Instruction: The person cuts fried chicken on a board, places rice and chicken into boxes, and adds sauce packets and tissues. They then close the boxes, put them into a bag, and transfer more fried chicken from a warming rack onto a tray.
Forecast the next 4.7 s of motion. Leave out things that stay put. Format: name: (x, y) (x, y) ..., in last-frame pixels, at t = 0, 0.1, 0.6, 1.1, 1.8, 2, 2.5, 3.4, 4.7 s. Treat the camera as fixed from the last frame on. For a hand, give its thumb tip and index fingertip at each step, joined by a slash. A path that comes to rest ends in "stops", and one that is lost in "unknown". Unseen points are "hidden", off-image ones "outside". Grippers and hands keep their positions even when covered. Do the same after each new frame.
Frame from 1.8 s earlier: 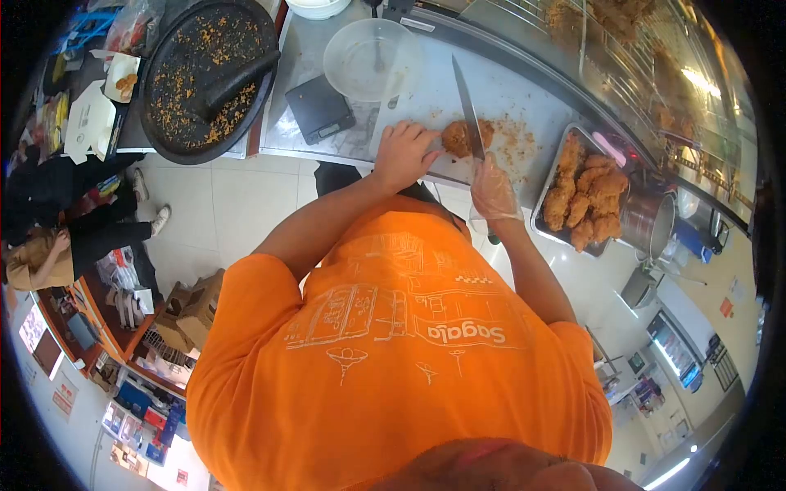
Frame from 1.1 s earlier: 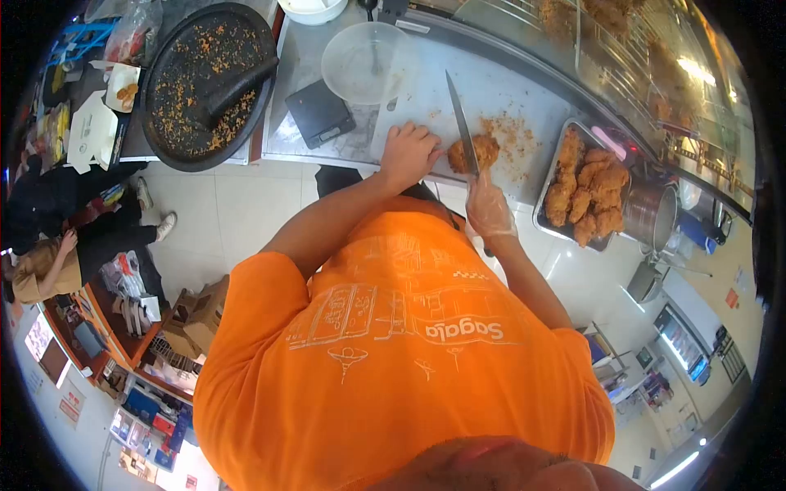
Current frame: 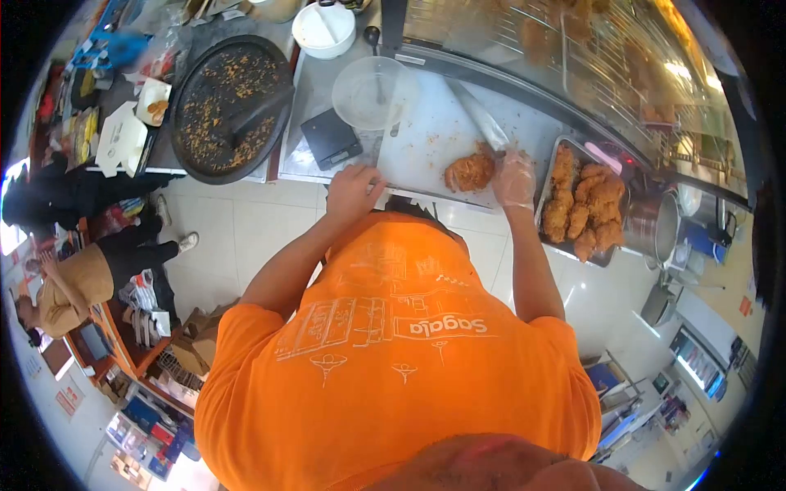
fried chicken piece: (469, 173) (465, 172) (475, 168) (173, 110) (144, 136) stops
left hand: (383, 184)/(377, 180) (363, 186)/(358, 183) (266, 236)/(264, 236) (203, 265)/(206, 265) (152, 205)/(150, 198) (138, 132)/(121, 104) unknown
right hand: (500, 163)/(507, 150) (477, 161)/(492, 141) (455, 158)/(466, 152) (149, 134)/(141, 115) (151, 125)/(154, 115) (278, 111)/(284, 98) (505, 200)/(508, 193) (249, 120)/(255, 107) (251, 147)/(259, 133)

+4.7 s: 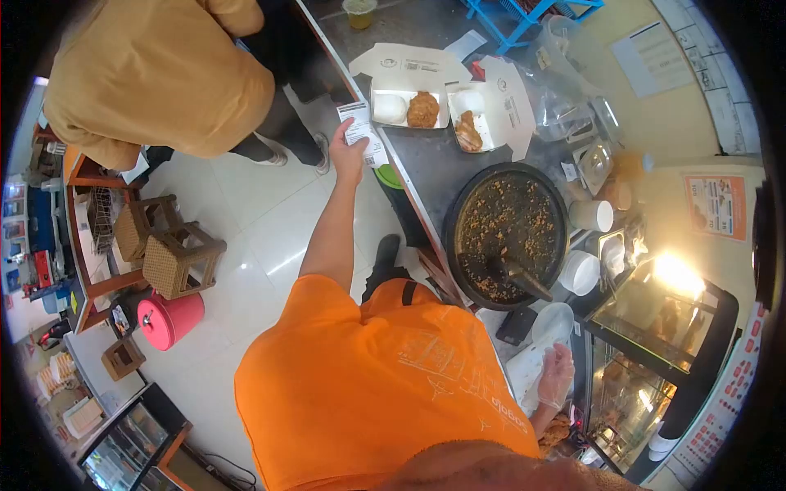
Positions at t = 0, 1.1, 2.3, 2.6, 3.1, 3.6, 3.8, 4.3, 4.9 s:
fried chicken piece: (422, 109) (422, 109) (414, 93) (416, 92) (416, 92) (416, 92) hidden hidden hidden
white paper order receipt: (362, 134) (373, 139) (370, 74) (381, 60) (381, 60) hidden hidden hidden hidden
open white takeout box with rice: (410, 93) (410, 93) (417, 68) (411, 76) stops
left hand: (368, 140)/(357, 121) (375, 132)/(361, 119) (377, 59)/(366, 36) (377, 49)/(369, 29) (473, 161)/(477, 150) (440, 188)/(441, 162) (378, 231)/(380, 213) (317, 373)/(314, 359) (387, 462)/(391, 456)
right hand: (550, 353)/(555, 348) (546, 350)/(550, 343) (543, 343)/(549, 334) (545, 347)/(549, 340) (557, 338)/(559, 330) (556, 370)/(562, 360) (562, 382)/(566, 373) (549, 400)/(550, 392) (449, 465)/(451, 459)

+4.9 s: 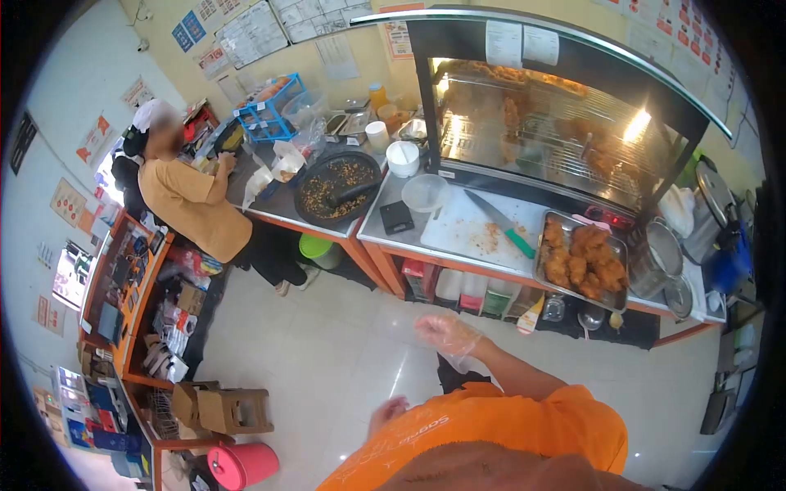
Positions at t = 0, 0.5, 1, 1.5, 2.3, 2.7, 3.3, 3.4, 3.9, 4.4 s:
left hand: (398, 409)/(396, 399) (435, 368)/(428, 358) (605, 323)/(599, 322) (596, 271)/(592, 273) (588, 318)/(582, 318) (533, 346)/(527, 345) (529, 352)/(524, 351) (533, 349)/(527, 348) (535, 338)/(528, 336) (536, 339)/(530, 339)
right hand: (423, 335)/(419, 328) (478, 328)/(472, 320) (612, 249)/(618, 233) (683, 241)/(682, 239) (651, 281)/(648, 277) (655, 281)/(656, 278) (652, 284)/(653, 279) (651, 285)/(652, 281) (655, 283)/(656, 278) (657, 282)/(657, 274)

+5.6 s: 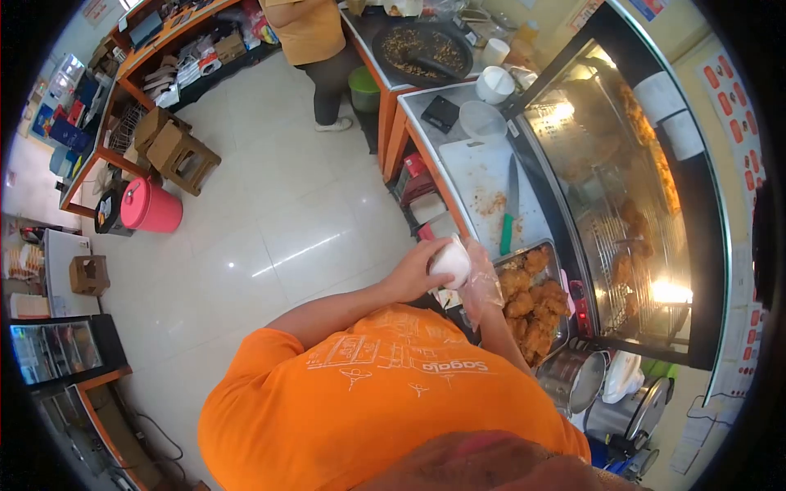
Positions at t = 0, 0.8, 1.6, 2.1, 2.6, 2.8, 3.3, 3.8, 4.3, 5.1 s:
paper-wrapped rice portion: (451, 264) (459, 145) (473, 162) stops
left hand: (449, 279)/(449, 240) (422, 145)/(424, 130) (389, 149)/(389, 150) (397, 169)/(388, 176) (419, 185)/(406, 194) (405, 184)/(400, 190) (402, 183)/(401, 182) (409, 177)/(408, 176) stops
right hand: (468, 249)/(460, 244) (459, 139)/(458, 142) (434, 137)/(433, 144) (403, 169)/(397, 174) (412, 190)/(412, 198) (405, 210)/(410, 213) (411, 188)/(412, 194) (411, 180)/(412, 186) (409, 177)/(410, 183) (412, 172)/(413, 177)

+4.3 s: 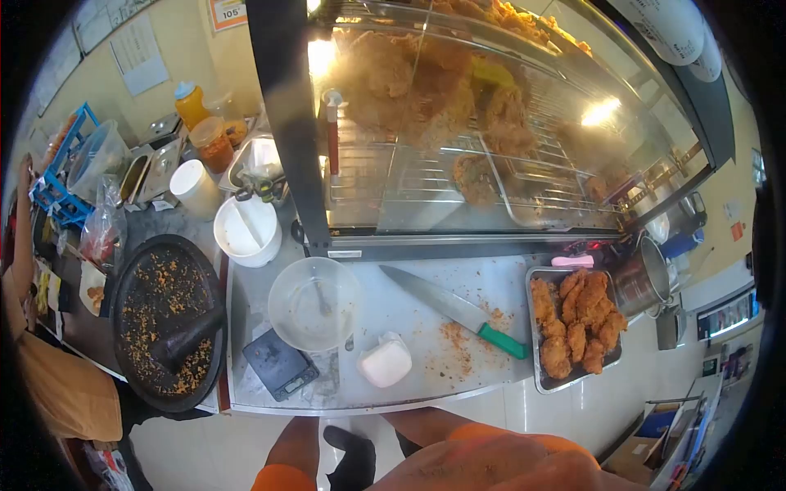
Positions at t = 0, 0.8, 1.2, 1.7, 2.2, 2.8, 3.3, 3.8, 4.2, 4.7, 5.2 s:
paper-wrapped rice portion: (386, 362) (386, 362) (386, 362) (386, 362) (386, 362) (386, 362) (386, 362) (386, 362) (386, 362) (373, 364) (321, 452)
empty red, green and white takeout box: hidden hidden hidden hidden hidden (308, 478) outside outside outside outside (275, 482)
left hand: (329, 384)/(323, 378) (333, 388)/(326, 378) (338, 387)/(330, 372) (325, 383)/(319, 381) (337, 396)/(338, 399) outside outside/(214, 488) outside outside outside outside
right hand: (333, 382)/(339, 379) (328, 378)/(333, 374) (329, 389)/(334, 384) (338, 394)/(342, 387) (336, 379)/(338, 376) (338, 480)/(338, 473) outside outside (322, 479)/(310, 463) (386, 376)/(350, 354) (326, 450)/(304, 449)

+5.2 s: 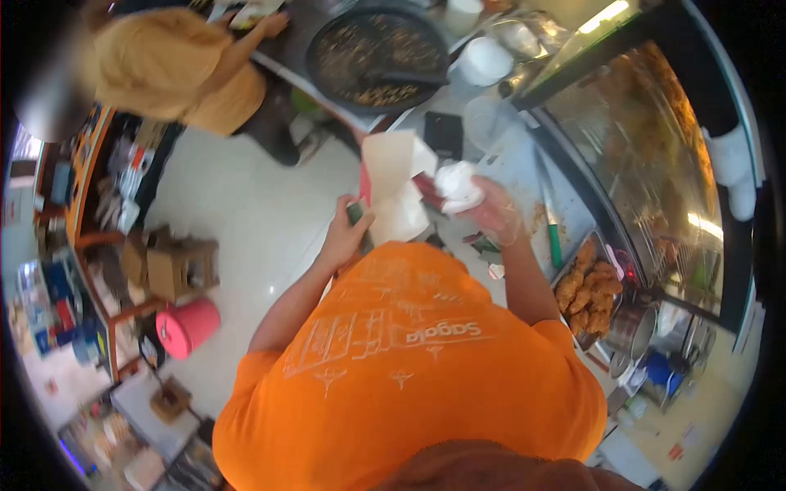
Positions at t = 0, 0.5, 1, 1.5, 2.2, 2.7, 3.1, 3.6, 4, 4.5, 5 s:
paper-wrapped rice portion: (458, 187) (500, 165) (485, 173) (505, 180) (514, 204) (494, 171) (486, 170) (498, 170) stops
empty red, green and white takeout box: (394, 190) (399, 177) (408, 176) (407, 189) (445, 213) (443, 236) (421, 244) (365, 244) (385, 289) (462, 239) hidden
left hand: (370, 217)/(355, 203) (374, 209)/(362, 182) (388, 210)/(367, 186) (394, 225)/(374, 202) (424, 245)/(405, 219) (427, 265)/(402, 242) (412, 276)/(385, 257) (353, 278)/(330, 255) (354, 297)/(371, 262) (312, 304)/(303, 282) (300, 312)/(291, 297)
right hand: (479, 180)/(454, 176) (493, 172)/(511, 161) (483, 190)/(495, 163) (525, 180)/(511, 170) (537, 204)/(525, 194) (493, 181)/(506, 162) (496, 165)/(504, 162) (484, 192)/(485, 185) (436, 275)/(437, 257) (467, 267)/(468, 263) (461, 254)/(460, 254)

